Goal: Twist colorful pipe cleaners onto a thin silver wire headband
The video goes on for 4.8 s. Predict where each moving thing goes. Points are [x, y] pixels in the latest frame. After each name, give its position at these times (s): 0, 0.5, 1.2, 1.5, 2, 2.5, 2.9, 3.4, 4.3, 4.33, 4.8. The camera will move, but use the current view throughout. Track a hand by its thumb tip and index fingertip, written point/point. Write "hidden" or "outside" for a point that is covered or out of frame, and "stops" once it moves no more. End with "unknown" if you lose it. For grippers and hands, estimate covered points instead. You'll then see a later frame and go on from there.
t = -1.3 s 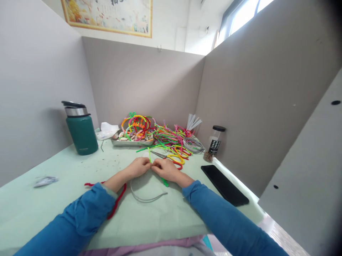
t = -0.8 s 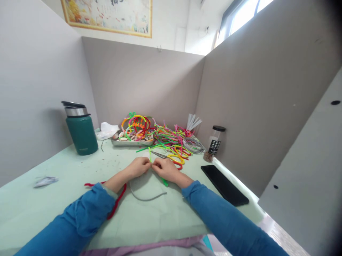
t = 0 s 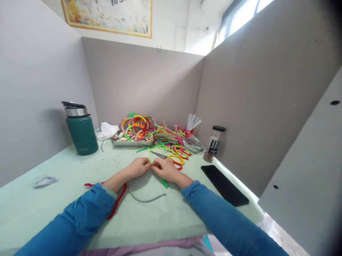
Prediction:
lime green pipe cleaner: [150, 156] [151, 156] [150, 155] [150, 155] [151, 151] hidden hidden hidden [145, 173] stops
left hand: [152, 164]/[148, 169] [155, 162]/[150, 167] [153, 161]/[150, 166] [152, 161]/[150, 166] [152, 162]/[153, 162] [152, 163]/[153, 163] [152, 163]/[153, 164] [152, 163]/[153, 165] [154, 163]/[151, 169] stops

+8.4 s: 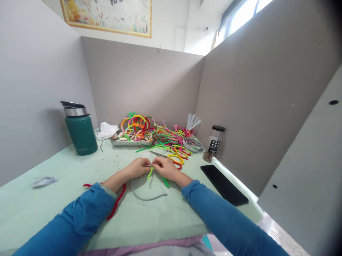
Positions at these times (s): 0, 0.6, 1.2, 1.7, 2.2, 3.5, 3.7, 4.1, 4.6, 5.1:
lime green pipe cleaner: [150, 174] [150, 173] [150, 173] [150, 173] [151, 174] [149, 171] [149, 170] [150, 169] [150, 168] [150, 166]

